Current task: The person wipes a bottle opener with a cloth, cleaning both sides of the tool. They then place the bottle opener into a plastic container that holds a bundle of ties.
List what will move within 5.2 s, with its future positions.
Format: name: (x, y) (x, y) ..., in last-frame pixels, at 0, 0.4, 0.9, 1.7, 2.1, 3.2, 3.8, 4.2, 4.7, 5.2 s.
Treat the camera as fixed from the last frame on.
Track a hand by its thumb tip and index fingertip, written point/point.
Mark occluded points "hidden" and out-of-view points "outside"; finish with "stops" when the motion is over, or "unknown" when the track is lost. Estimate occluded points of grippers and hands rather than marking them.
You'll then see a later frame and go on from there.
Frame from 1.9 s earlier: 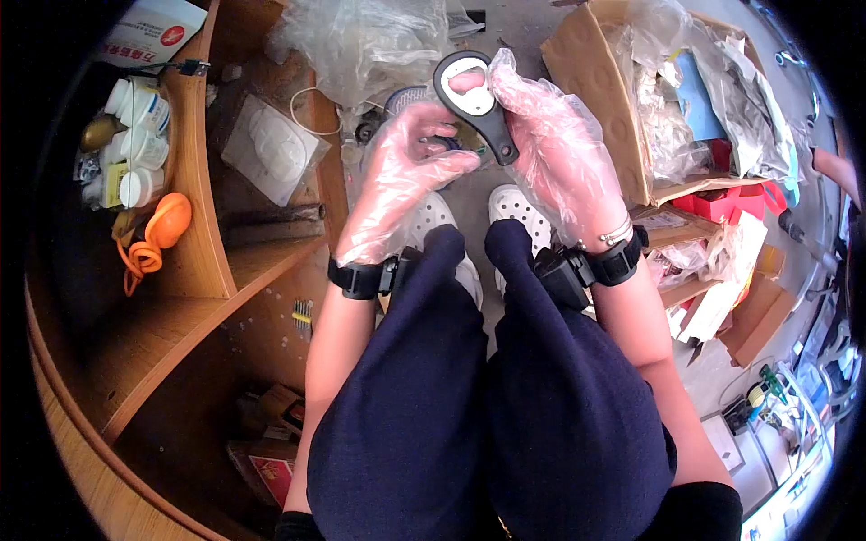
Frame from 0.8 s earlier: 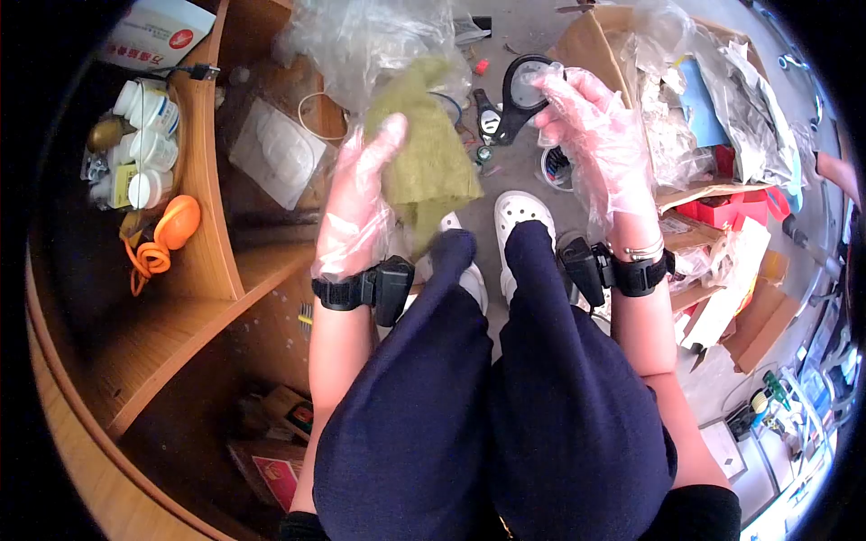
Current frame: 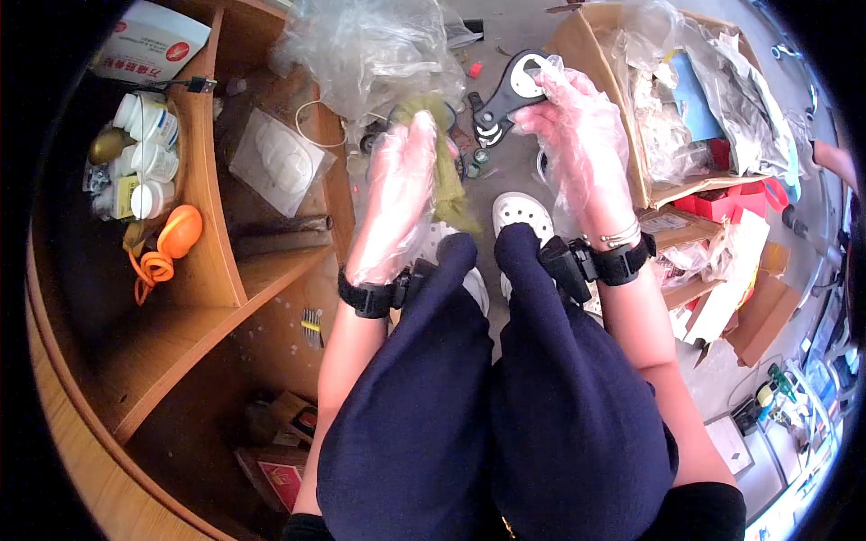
black and white bottle opener: (516, 89) (489, 132) (496, 127) (549, 78) (592, 43) hidden (489, 132) (597, 109) (520, 104) (531, 123)
olive green cloth: (441, 156) (451, 162) (464, 133) (476, 113) (549, 103) (486, 192) stops
clear plastic container with dark and blue contents: (544, 165) (544, 165) (544, 165) (544, 165) (544, 165) (544, 165) (449, 117) (454, 118) (466, 128) (500, 149)
left hand: (437, 123)/(451, 133) (469, 177)/(455, 123) (441, 153)/(422, 144) (482, 127)/(478, 100) (524, 125)/(527, 127) (507, 207)/(486, 149) (505, 162)/(444, 97) (479, 159)/(415, 76) (450, 174)/(447, 84) (473, 187)/(478, 103)
right hand: (551, 68)/(532, 80) (511, 104)/(493, 103) (504, 105)/(491, 105) (504, 127)/(485, 89) (623, 57)/(615, 43) (548, 200)/(542, 184) (506, 160)/(505, 126) (544, 118)/(557, 90) (493, 116)/(507, 108) (500, 157)/(509, 102)

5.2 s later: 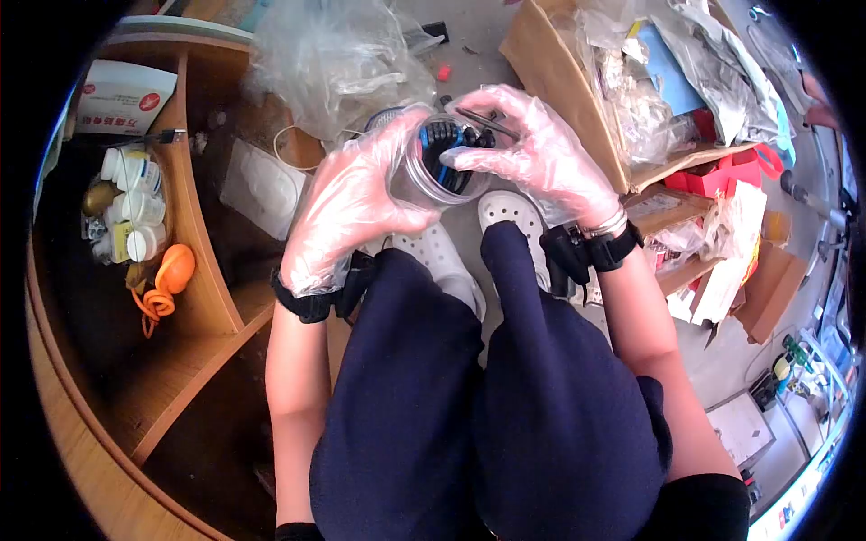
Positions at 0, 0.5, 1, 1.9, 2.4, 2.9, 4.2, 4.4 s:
black and white bottle opener: (486, 123) (473, 125) (475, 140) (464, 140) (467, 163) (490, 161) hidden hidden
clear plastic container with dark and blue contents: (441, 160) (457, 175) (454, 190) (450, 175) (448, 170) (459, 186) (471, 192) (470, 190)
left hand: (435, 197)/(429, 113) (449, 222)/(436, 132) (449, 237)/(447, 137) (462, 216)/(443, 137) (459, 214)/(435, 133) (459, 232)/(443, 143) (481, 232)/(459, 151) (480, 232)/(460, 155)
right hand: (457, 163)/(462, 105) (459, 147)/(477, 118) (462, 162)/(446, 131) (443, 150)/(456, 136) (499, 164)/(501, 145) (505, 128)/(503, 101) (503, 174)/(499, 154) (482, 174)/(490, 145)

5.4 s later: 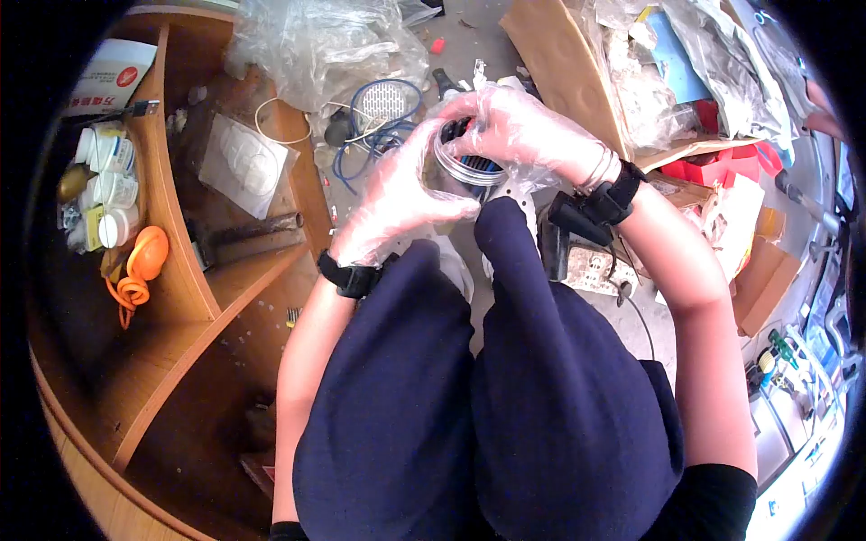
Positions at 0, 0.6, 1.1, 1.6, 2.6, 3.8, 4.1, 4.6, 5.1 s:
black and white bottle opener: (445, 87) (445, 87) (445, 87) (445, 87) (445, 87) (445, 87) (445, 87) (432, 78) (371, 116)
olive green cloth: hidden hidden hidden hidden (409, 169) (409, 169) (409, 169) (409, 169) (320, 197)
clear plastic container with dark and blue contents: (467, 156) (461, 143) (476, 155) (469, 150) (526, 135) (516, 133) stops
left hand: (472, 208)/(441, 117) (474, 189)/(436, 104) (476, 199)/(459, 111) (466, 196)/(451, 111) (453, 185)/(405, 114) (453, 190)/(408, 122) (451, 190)/(411, 127) (419, 192)/(377, 141) (314, 163)/(312, 149)
right hand: (451, 150)/(440, 117) (474, 158)/(460, 100) (459, 131)/(466, 119) (476, 164)/(467, 126) (536, 126)/(555, 107) (525, 119)/(546, 86) (522, 130)/(534, 95) (449, 84)/(453, 86) (447, 80)/(441, 107)

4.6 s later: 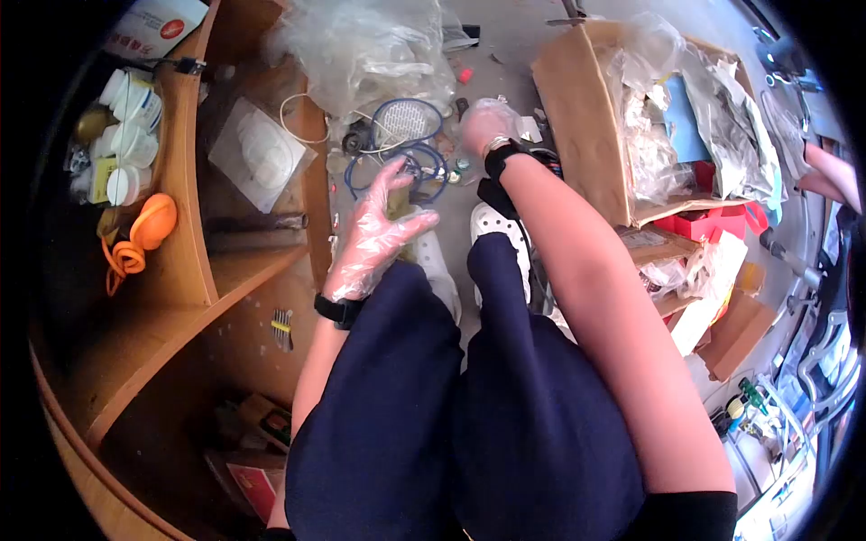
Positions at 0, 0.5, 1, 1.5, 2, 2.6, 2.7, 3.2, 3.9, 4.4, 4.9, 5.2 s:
black and white bottle opener: (463, 108) (437, 139) (457, 173) (406, 149) (382, 146) (385, 161) (384, 162) (381, 165) (444, 139) (528, 113) (466, 170) (482, 151)
olive green cloth: (399, 200) (362, 201) (446, 143) (414, 179) (398, 179) (398, 187) (397, 187) (393, 189) (429, 153) (366, 158) (388, 144) (406, 134)
left hand: (434, 215)/(401, 158) (349, 168)/(347, 153) (463, 154)/(452, 138) (389, 133)/(417, 125) (366, 133)/(389, 130) (373, 149)/(366, 154) (374, 148)/(367, 152) (372, 151)/(363, 154) (439, 157)/(432, 127) (342, 131)/(351, 126) (456, 116)/(442, 102) (408, 102)/(410, 103)
right hand: (471, 115)/(474, 117) (484, 115)/(472, 139) (466, 155)/(455, 137) (472, 126)/(468, 111) (495, 118)/(496, 120) (557, 161)/(565, 167) (555, 166)/(567, 171) (545, 163)/(557, 164) (455, 169)/(446, 147) (569, 77)/(498, 72) (446, 161)/(474, 120) (493, 117)/(464, 134)

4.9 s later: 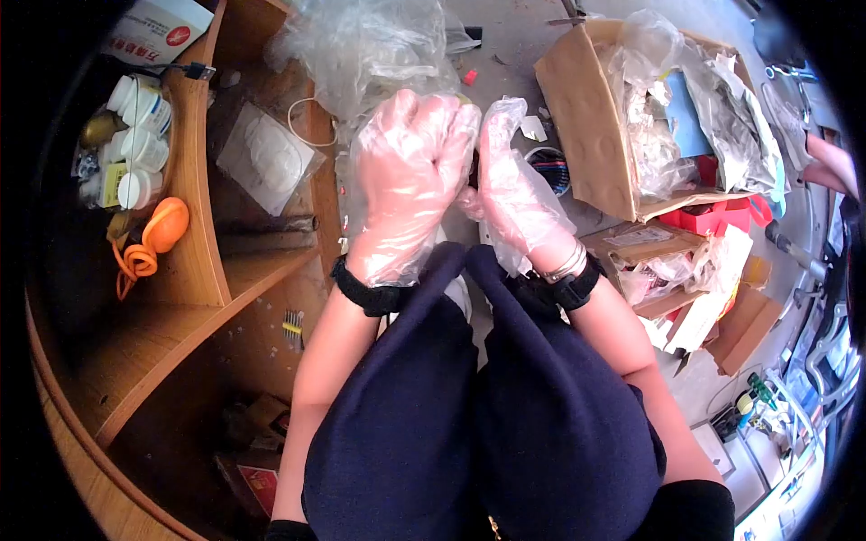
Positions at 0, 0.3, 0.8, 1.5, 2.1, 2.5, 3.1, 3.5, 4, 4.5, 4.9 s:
black and white bottle opener: (475, 168) (483, 148) (524, 123) (493, 135) (489, 154) (505, 128) (483, 114) (495, 133) (486, 142) stops
olive green cloth: (397, 145) (414, 135) (450, 156) (452, 115) (468, 120) (405, 151) (490, 140) (460, 134) (454, 129) (453, 134) (479, 146)
left hand: (463, 117)/(449, 104) (416, 105)/(417, 105) (427, 110)/(439, 116) (466, 119)/(445, 114) (480, 115)/(459, 118) (442, 121)/(426, 132) (500, 151)/(489, 138) (467, 142)/(457, 140) (467, 134)/(448, 132) (466, 144)/(453, 137) (480, 152)/(468, 144)
right hand: (454, 161)/(480, 120) (498, 117)/(470, 134) (566, 90)/(475, 121) (501, 113)/(482, 119) (464, 152)/(488, 111) (546, 95)/(483, 125) (520, 101)/(472, 131) (522, 100)/(467, 120) (511, 105)/(473, 137) (478, 146)/(475, 134) (508, 112)/(473, 137)

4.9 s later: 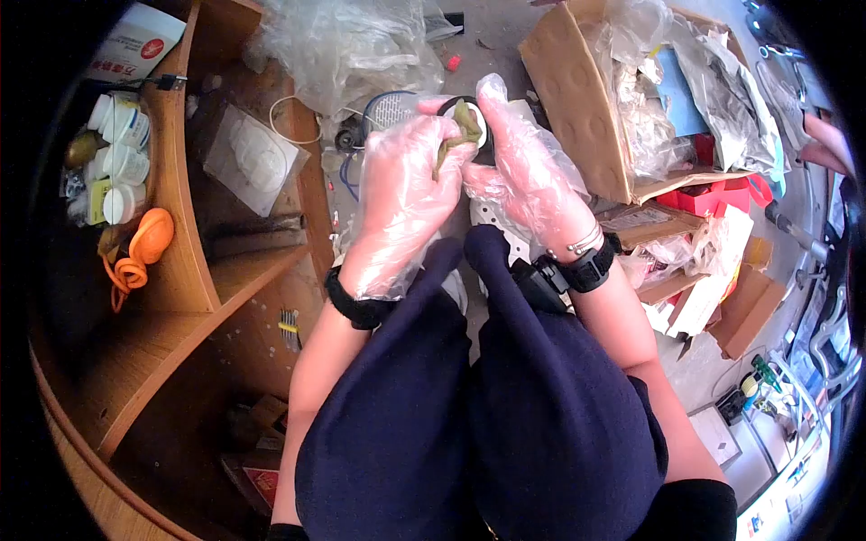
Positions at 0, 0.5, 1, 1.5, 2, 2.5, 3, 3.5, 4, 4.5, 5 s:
black and white bottle opener: (468, 124) (469, 142) (477, 121) (487, 136) (436, 140) (479, 115) (424, 168) (459, 134) (497, 102) (533, 76) hidden
olive green cloth: (459, 133) (459, 101) (498, 134) (378, 145) (362, 130) (413, 151) (378, 132) (347, 125) (434, 107) (431, 145) (440, 110)
left hand: (461, 139)/(448, 131) (444, 126)/(453, 104) (474, 169)/(490, 145) (340, 111)/(359, 88) (329, 98)/(345, 68) (381, 138)/(380, 121) (359, 137)/(356, 124) (368, 153)/(366, 122) (461, 155)/(464, 127) (399, 161)/(402, 138) (459, 119)/(465, 102)
right hand: (488, 94)/(452, 123) (481, 98)/(446, 117) (506, 92)/(476, 117) (494, 96)/(458, 101) (402, 166)/(409, 125) (436, 136)/(443, 116) (395, 178)/(407, 154) (480, 72)/(412, 93) (492, 65)/(423, 80) (586, 36)/(488, 24) (479, 112)/(463, 79)

